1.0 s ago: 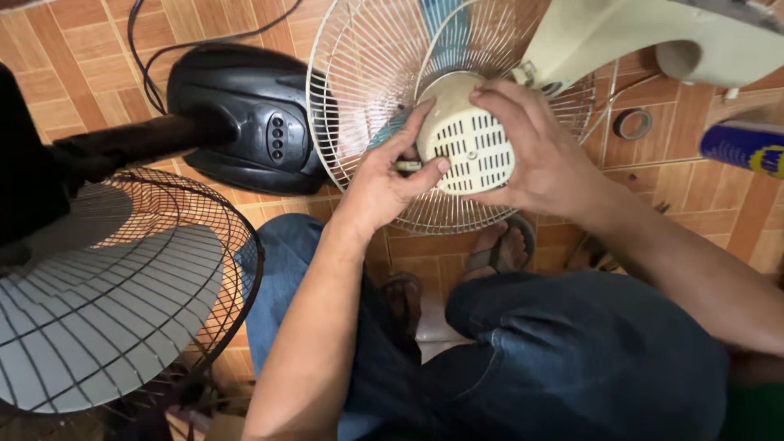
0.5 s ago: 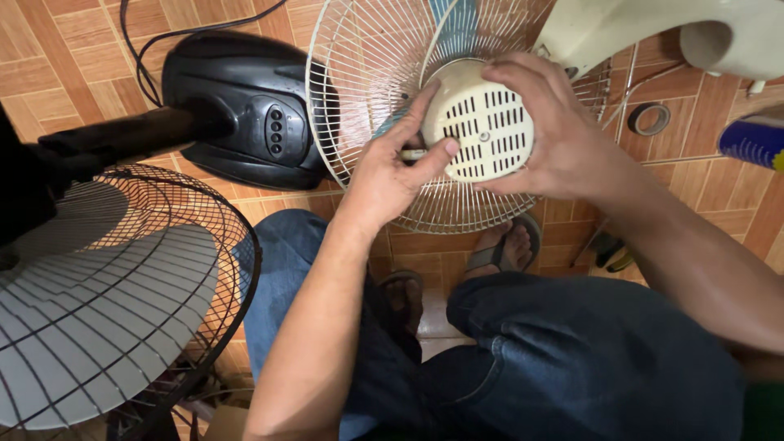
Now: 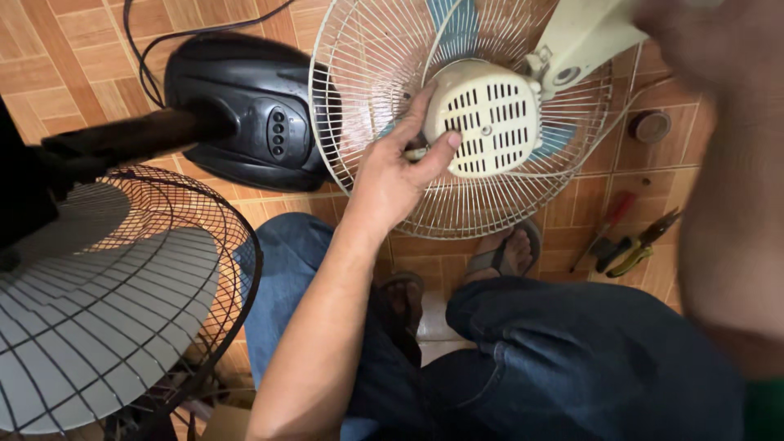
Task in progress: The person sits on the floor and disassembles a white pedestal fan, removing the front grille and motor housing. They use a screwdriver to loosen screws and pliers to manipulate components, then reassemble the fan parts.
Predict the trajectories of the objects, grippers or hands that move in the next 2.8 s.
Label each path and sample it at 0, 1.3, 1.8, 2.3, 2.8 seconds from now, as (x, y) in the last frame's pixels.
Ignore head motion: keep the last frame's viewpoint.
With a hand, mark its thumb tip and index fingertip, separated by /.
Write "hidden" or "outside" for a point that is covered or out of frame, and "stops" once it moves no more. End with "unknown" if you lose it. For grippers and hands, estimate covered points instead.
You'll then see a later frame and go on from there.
white fan with blue blades: (481, 110) (497, 126) (484, 123) (480, 104) (489, 102)
left hand: (458, 142)/(430, 84) (497, 197)/(471, 90) (480, 194)/(460, 83) (478, 178)/(444, 75) (489, 174)/(454, 73)
right hand: (608, 40)/(638, 18) (626, 135)/(672, 27) (611, 146)/(669, 57) (612, 126)/(663, 26) (660, 87)/outside

